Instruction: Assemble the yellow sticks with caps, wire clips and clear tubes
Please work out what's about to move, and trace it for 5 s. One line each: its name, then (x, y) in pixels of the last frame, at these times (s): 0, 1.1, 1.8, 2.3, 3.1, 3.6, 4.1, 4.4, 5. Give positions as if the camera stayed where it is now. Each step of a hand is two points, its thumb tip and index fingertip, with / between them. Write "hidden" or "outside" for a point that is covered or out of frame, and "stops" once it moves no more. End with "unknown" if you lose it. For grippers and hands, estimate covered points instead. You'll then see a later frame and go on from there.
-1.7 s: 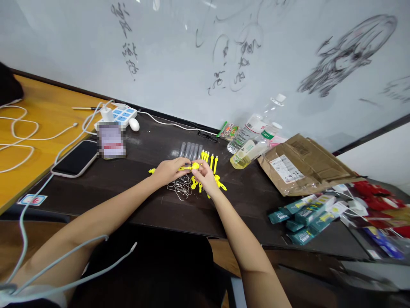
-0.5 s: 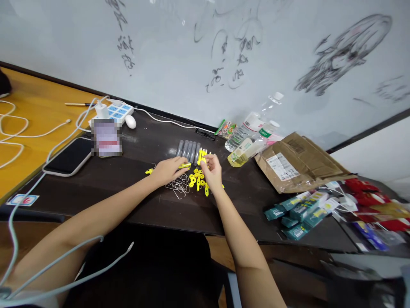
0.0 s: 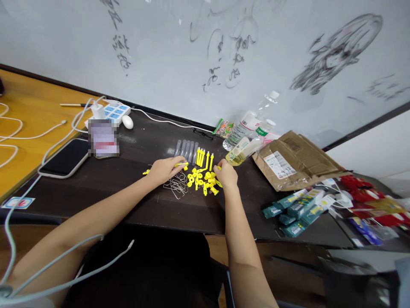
clear plastic tube: (182, 164) (189, 160) (188, 166) (188, 167) (189, 168) (187, 164) (188, 165) (190, 166) (196, 161)
right hand: (255, 161)/(256, 162) (237, 158)/(236, 153) (233, 161)/(233, 160) (235, 163)/(237, 163) (237, 163)/(239, 161) (243, 159)/(246, 163) (241, 164)/(240, 165) (233, 162)/(233, 157) (249, 152)/(250, 152)

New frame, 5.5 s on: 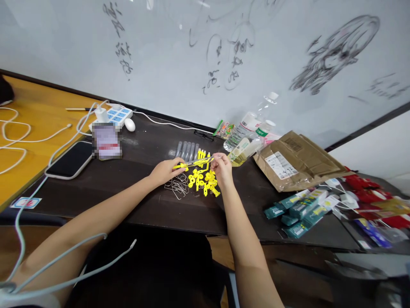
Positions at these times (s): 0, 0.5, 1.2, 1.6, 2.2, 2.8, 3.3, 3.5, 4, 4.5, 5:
yellow plastic stick: (183, 165) (186, 166) (182, 167) (180, 160) (184, 156) (161, 148) (168, 144) (168, 139) (182, 155) (178, 163) (180, 165)
clear plastic tube: (201, 162) (199, 163) (207, 161) (223, 156) (193, 161) (170, 154) (174, 153) (173, 152) (177, 145) stops
small yellow plastic end piece: hidden hidden hidden hidden hidden (161, 143) (167, 141) (168, 135) (191, 150) (192, 161) (189, 164)
left hand: (224, 165)/(223, 160) (217, 166)/(223, 164) (223, 165)/(224, 163) (219, 158)/(220, 158) (225, 164)/(224, 163) (209, 154)/(207, 146) (213, 152)/(214, 144) (212, 145)/(216, 142) (217, 159)/(225, 149) (217, 164)/(223, 156) (223, 163)/(224, 163)
right hand: (254, 151)/(254, 152) (249, 152)/(246, 153) (262, 148)/(257, 148) (280, 148)/(273, 149) (242, 156)/(239, 150) (244, 154)/(240, 149) (242, 155)/(238, 151) (241, 155)/(236, 153) (236, 158)/(237, 149) (233, 160)/(227, 164) (231, 162)/(228, 167)

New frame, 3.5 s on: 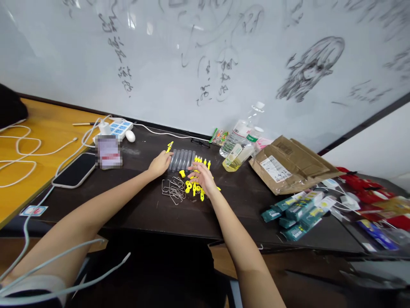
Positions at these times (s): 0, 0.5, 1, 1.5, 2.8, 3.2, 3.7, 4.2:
yellow plastic stick: (169, 148) (182, 162) (178, 169) (180, 171) (184, 173) (176, 173) (167, 173) (165, 170)
clear plastic tube: (174, 159) (177, 151) stops
small yellow plastic end piece: (170, 145) (190, 157) (191, 168) (188, 171) (190, 173) (196, 171) (197, 175) (196, 177)
left hand: (210, 152)/(214, 149) (215, 165)/(222, 156) (215, 170)/(221, 162) (220, 169)/(222, 168) (221, 170)/(225, 169) (219, 167)/(221, 165) (214, 156)/(213, 158) (211, 150)/(211, 151)
right hand: (237, 160)/(233, 159) (232, 163)/(233, 155) (230, 166)/(225, 169) (228, 167)/(225, 172) (227, 168)/(230, 173) (233, 162)/(235, 169) (236, 171)/(235, 173) (230, 170)/(228, 172)

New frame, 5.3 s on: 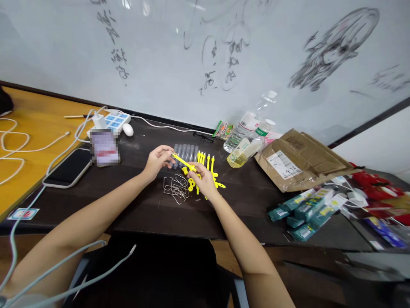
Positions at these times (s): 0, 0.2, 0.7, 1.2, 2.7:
yellow plastic stick: (184, 163) (186, 164) (184, 171) (181, 170) (181, 178)
left hand: (212, 147)/(211, 146) (216, 150)/(214, 149) (225, 173)/(226, 164) (215, 165)/(220, 166) (226, 175)/(226, 177)

